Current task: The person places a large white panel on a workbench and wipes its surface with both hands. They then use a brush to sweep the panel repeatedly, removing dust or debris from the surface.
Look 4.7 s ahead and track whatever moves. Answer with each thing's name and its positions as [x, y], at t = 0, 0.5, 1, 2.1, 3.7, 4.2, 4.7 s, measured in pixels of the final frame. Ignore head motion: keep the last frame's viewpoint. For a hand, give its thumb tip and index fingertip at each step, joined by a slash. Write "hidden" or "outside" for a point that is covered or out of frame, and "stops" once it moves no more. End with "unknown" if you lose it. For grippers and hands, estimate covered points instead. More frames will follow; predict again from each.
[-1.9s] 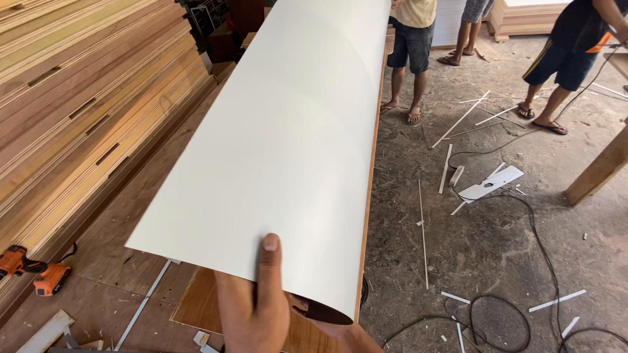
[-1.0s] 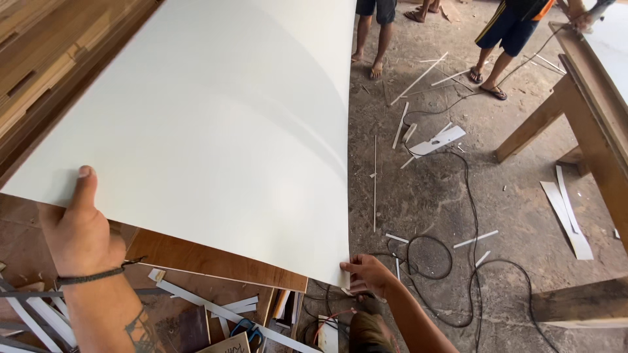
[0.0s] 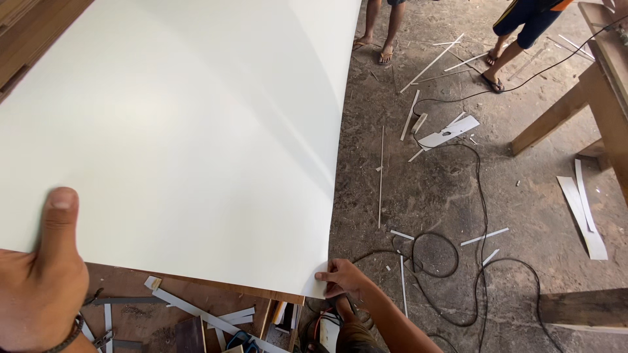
large white laminate panel: [201, 118] [234, 131] [219, 133] [225, 143] [220, 230] [237, 214] [234, 212]
left hand: [67, 197]/[39, 288] [109, 201]/[102, 235] [112, 208]/[102, 252] [118, 206]/[61, 166] [89, 245]/[80, 235] unknown
right hand: [317, 275]/[322, 271] [344, 291]/[355, 292] [328, 298]/[341, 296] [322, 282]/[334, 278] [297, 296]/[309, 293] [298, 288]/[311, 283] [297, 293]/[310, 289]

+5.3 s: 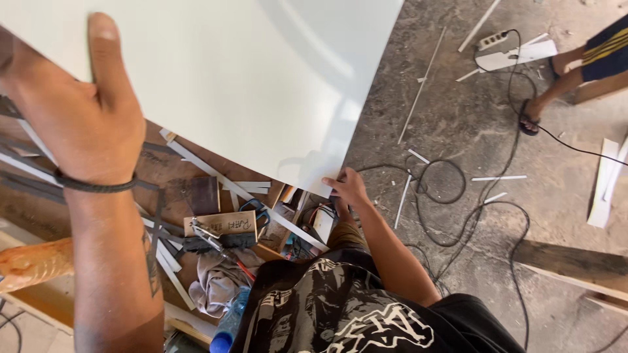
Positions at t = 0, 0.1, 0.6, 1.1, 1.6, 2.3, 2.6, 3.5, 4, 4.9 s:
large white laminate panel: [250, 69] [248, 64] [266, 71] [265, 77] [260, 81] [260, 81] [252, 78] [249, 40] [241, 23] outside
left hand: [99, 13]/outside [98, 18]/outside [118, 13]/outside [127, 11]/outside [124, 20]/[99, 5] [125, 13]/outside [107, 33]/[73, 5] [102, 42]/outside [106, 24]/outside [122, 24]/[107, 21]
right hand: [324, 179]/[336, 179] [323, 179]/[333, 177] [321, 175]/[334, 176] [320, 173]/[333, 174] [318, 175]/[331, 177] [320, 180]/[325, 187] [319, 183]/[324, 186] stops

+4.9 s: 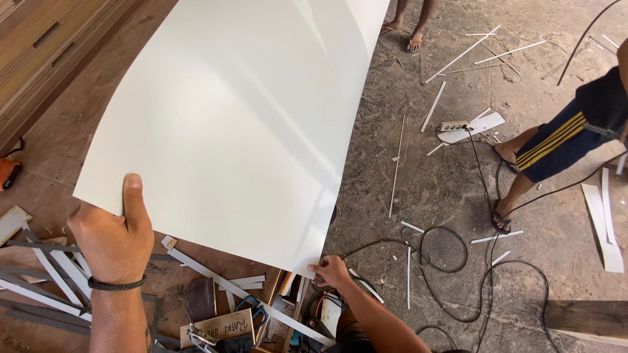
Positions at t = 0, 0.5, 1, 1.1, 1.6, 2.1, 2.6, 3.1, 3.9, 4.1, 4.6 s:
large white laminate panel: [245, 113] [248, 111] [245, 110] [245, 111] [242, 111] [241, 113] [241, 114] [237, 117] [234, 118] stops
left hand: [134, 178]/[124, 177] [134, 175]/[128, 199] [136, 173]/[122, 180] [136, 176]/[119, 210] [132, 174]/[128, 197] [131, 175]/[122, 179] [132, 173]/[122, 174] [129, 172]/[121, 196] [126, 172]/[115, 196] [126, 173]/[117, 201] [121, 171]/[109, 176]

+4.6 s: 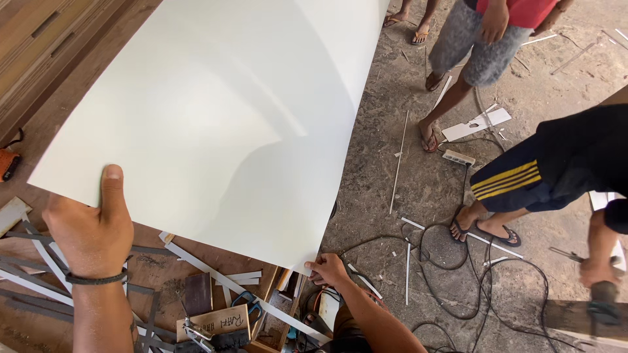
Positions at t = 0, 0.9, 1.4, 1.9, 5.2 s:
large white laminate panel: [231, 113] [233, 108] [225, 123] [247, 94] [278, 118]
left hand: [112, 166]/[101, 171] [101, 167]/[75, 150] [97, 167]/[80, 165] [93, 169]/[77, 159] [150, 223]/[142, 227]

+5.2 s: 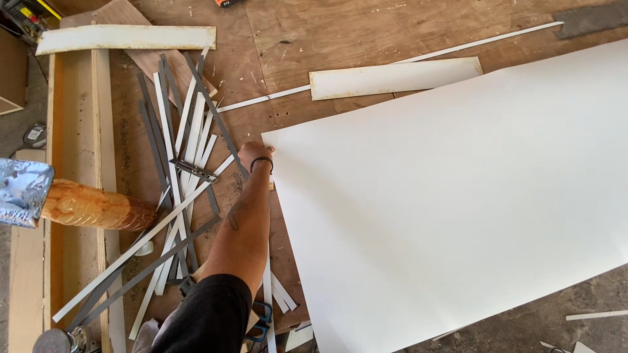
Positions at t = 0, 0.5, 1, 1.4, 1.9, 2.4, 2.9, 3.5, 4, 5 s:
large white laminate panel: [471, 191] [467, 191] [503, 195] [543, 225] [481, 181] stops
left hand: [273, 150]/[265, 147] [274, 148]/[263, 150] [286, 194]/[266, 191] [332, 281]/[323, 262] [413, 312]/[400, 288] [369, 266]/[338, 253] [358, 259]/[324, 246] [353, 265]/[328, 249] [329, 284]/[312, 269] [394, 345]/[384, 339]

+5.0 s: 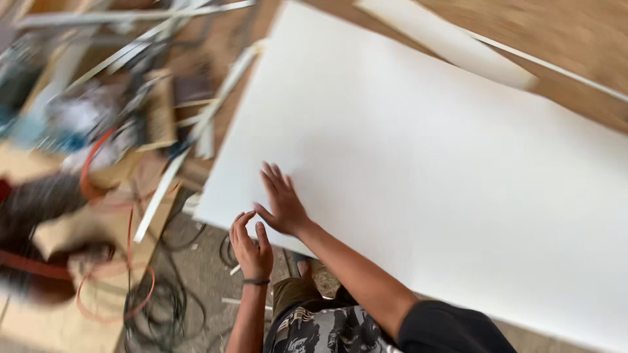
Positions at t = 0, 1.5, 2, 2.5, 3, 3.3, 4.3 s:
left hand: [258, 223]/[254, 214] [438, 101]/[431, 74] [307, 93]/[282, 68] [277, 123]/[259, 95] [254, 142]/[233, 124] [220, 197]/[198, 184] [468, 260]/[479, 226]
right hand: [252, 207]/[260, 173] [556, 153]/[607, 152] [461, 118]/[503, 100] [287, 42]/[305, 7] [232, 116]/[232, 77] [219, 176]/[213, 141] [497, 278]/[536, 292]

